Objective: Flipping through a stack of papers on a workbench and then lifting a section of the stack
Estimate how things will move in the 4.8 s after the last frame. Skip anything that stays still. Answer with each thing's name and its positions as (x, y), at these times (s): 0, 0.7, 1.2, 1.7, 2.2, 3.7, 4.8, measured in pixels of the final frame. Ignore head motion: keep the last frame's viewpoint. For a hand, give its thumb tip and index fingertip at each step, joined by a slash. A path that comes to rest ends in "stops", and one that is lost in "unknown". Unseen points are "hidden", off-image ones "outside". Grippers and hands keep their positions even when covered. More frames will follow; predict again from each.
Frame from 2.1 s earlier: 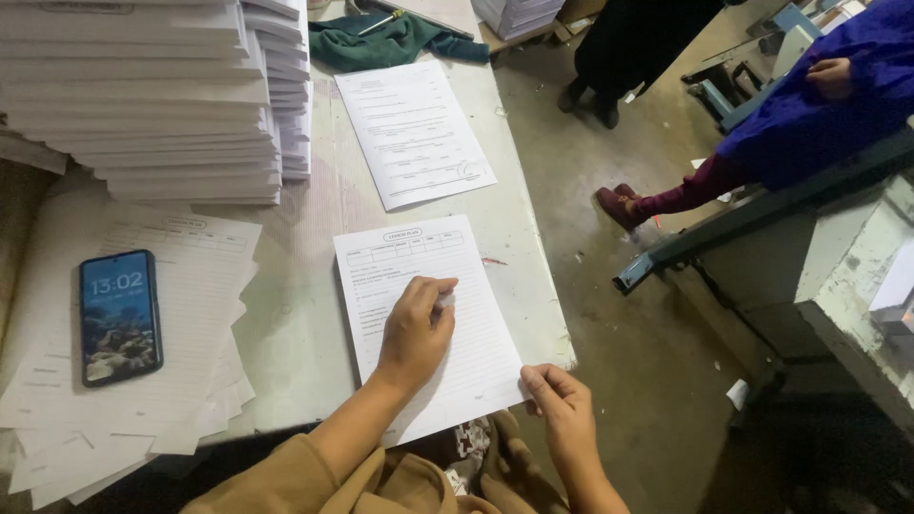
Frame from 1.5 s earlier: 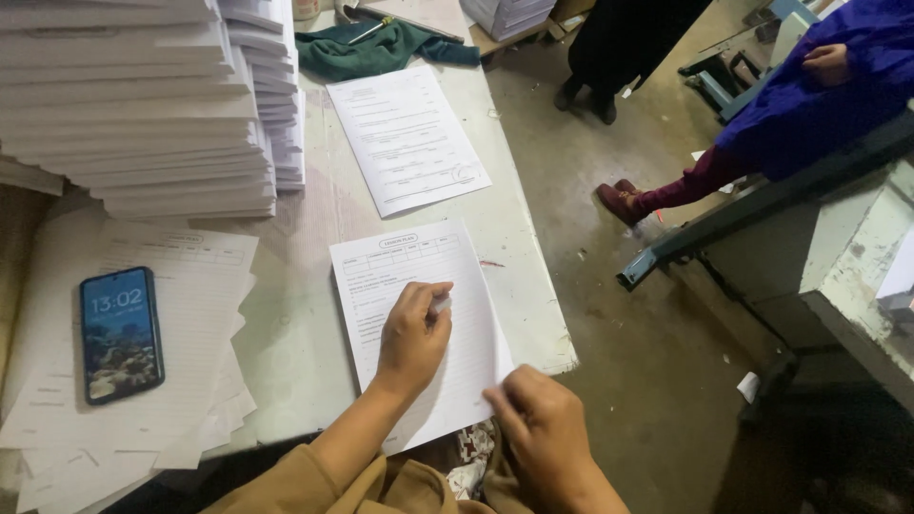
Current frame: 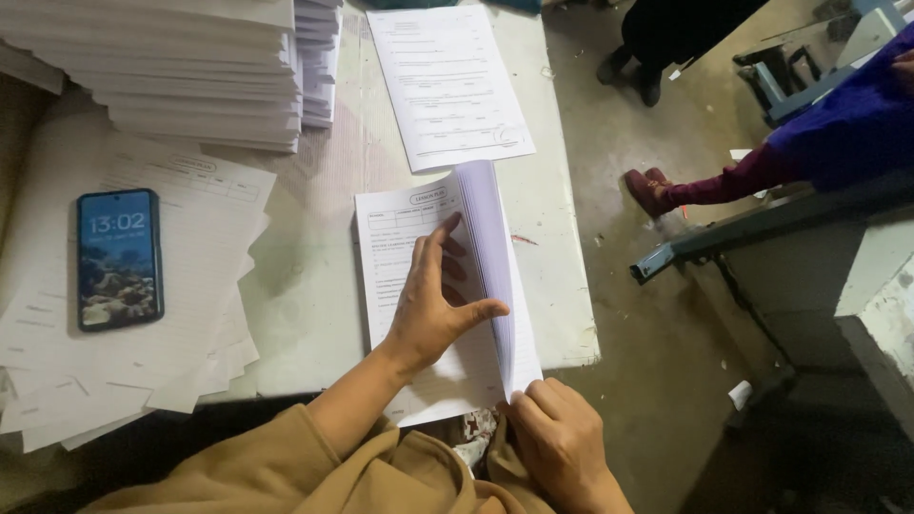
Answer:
left hand: (504, 308)/(452, 216) (501, 299)/(454, 215) (498, 295)/(451, 213) (495, 292)/(440, 208) (497, 293)/(434, 205) (492, 295)/(422, 200) (497, 306)/(456, 278)

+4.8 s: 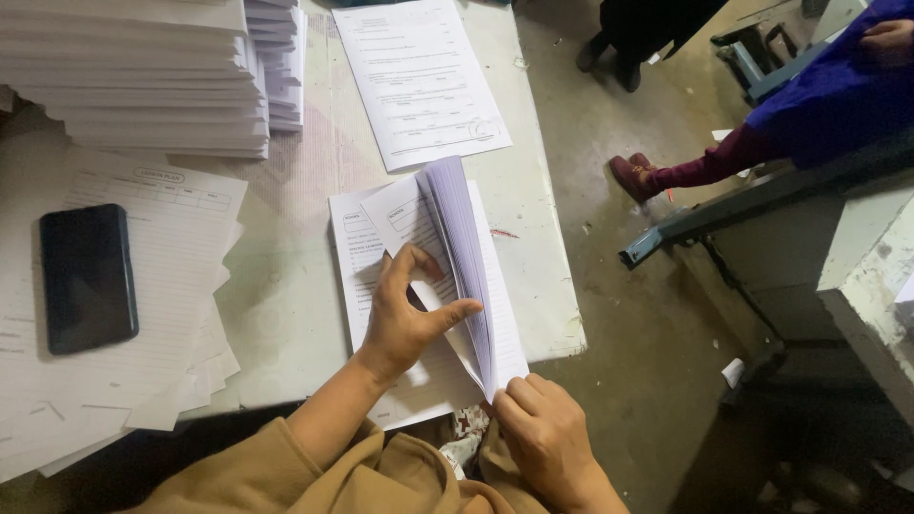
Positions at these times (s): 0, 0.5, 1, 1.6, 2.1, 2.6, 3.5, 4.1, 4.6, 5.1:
left hand: (476, 306)/(435, 279) (473, 301)/(436, 280) (451, 290)/(441, 277) (439, 285)/(457, 273) (475, 302)/(439, 281) (469, 295)/(441, 279) (472, 301)/(441, 268) (469, 293)/(439, 272) (443, 283)/(416, 239) (471, 301)/(438, 270)
right hand: (498, 391)/(516, 423) (504, 390)/(521, 427) (501, 391)/(520, 411) (489, 393)/(515, 419) (507, 409)/(518, 426) (496, 398)/(518, 424) (496, 397)/(512, 427) (496, 397)/(507, 423) (504, 386)/(528, 397) (487, 396)/(507, 422)

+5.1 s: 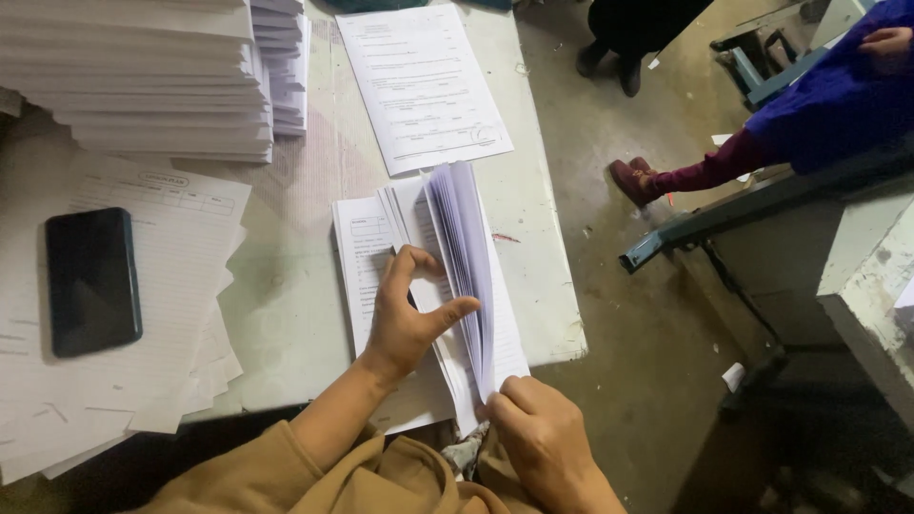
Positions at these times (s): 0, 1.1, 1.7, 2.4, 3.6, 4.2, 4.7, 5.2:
left hand: (473, 304)/(441, 273) (441, 287)/(420, 271) (477, 305)/(440, 273) (471, 293)/(437, 275) (480, 306)/(440, 280) (477, 298)/(438, 282) (474, 297)/(437, 277) (451, 293)/(426, 260)
right hand: (488, 398)/(508, 425) (512, 387)/(532, 398) (496, 398)/(511, 425) (486, 395)/(513, 426) (488, 398)/(503, 425) (492, 400)/(506, 427) (490, 404)/(498, 422) (494, 397)/(514, 418)

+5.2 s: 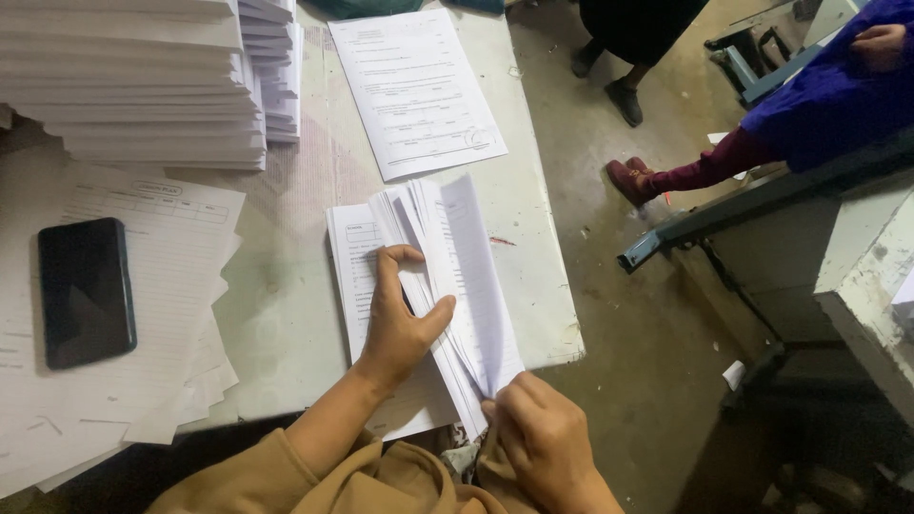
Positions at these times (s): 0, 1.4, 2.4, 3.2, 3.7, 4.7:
left hand: (446, 297)/(420, 265) (466, 298)/(436, 269) (474, 310)/(437, 278) (466, 298)/(437, 277) (444, 295)/(446, 276) (469, 301)/(438, 284)
right hand: (490, 402)/(511, 423) (483, 408)/(497, 427) (477, 405)/(495, 426) (479, 400)/(504, 426) (497, 394)/(511, 410) (492, 405)/(491, 425)

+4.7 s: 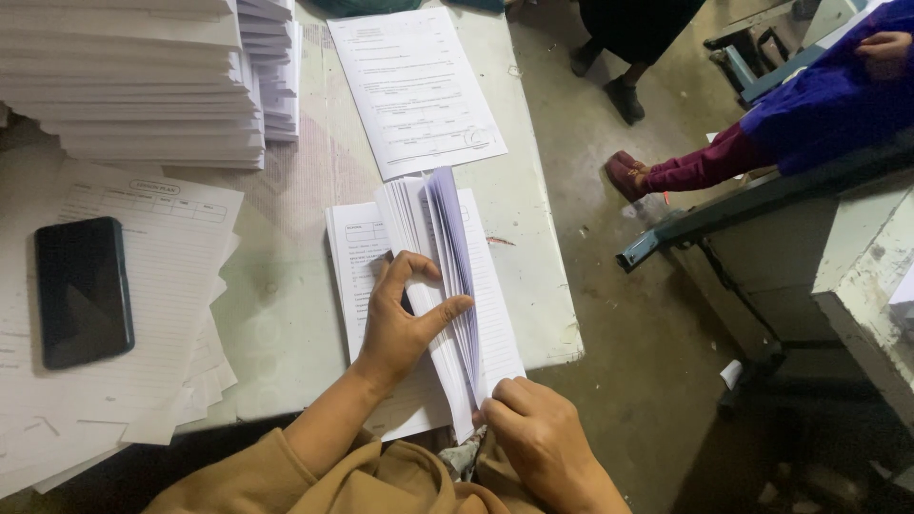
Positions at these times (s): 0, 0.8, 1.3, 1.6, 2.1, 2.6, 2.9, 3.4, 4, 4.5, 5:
left hand: (468, 301)/(437, 284) (451, 294)/(447, 279) (468, 303)/(436, 278) (466, 300)/(435, 279) (440, 297)/(428, 258) (470, 309)/(442, 275) (469, 303)/(437, 275) (465, 300)/(436, 276) (444, 296)/(423, 271) (440, 297)/(457, 278) (438, 296)/(455, 283)
right hand: (491, 405)/(489, 425) (480, 403)/(505, 429) (474, 408)/(502, 431) (476, 406)/(506, 432) (503, 392)/(514, 403) (483, 406)/(500, 428) (479, 407)/(499, 428) (483, 405)/(502, 428) (490, 405)/(508, 424) (517, 390)/(528, 391) (519, 387)/(531, 388)

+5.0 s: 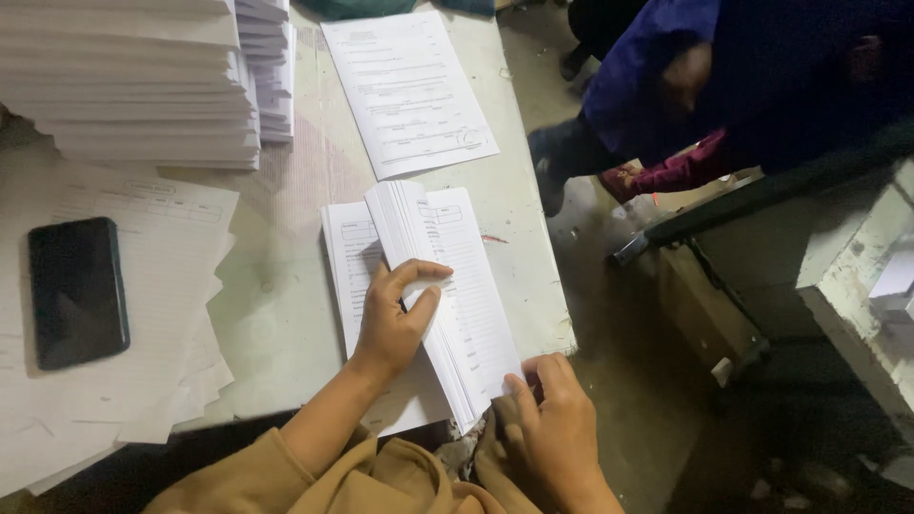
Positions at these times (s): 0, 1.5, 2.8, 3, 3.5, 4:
left hand: (432, 291)/(449, 278) (459, 294)/(442, 248) (466, 299)/(419, 227) stops
right hand: (513, 381)/(525, 382) (486, 387)/(516, 404) (475, 403)/(494, 417) (478, 399)/(497, 416) (475, 395)/(500, 418) (481, 397)/(492, 414)

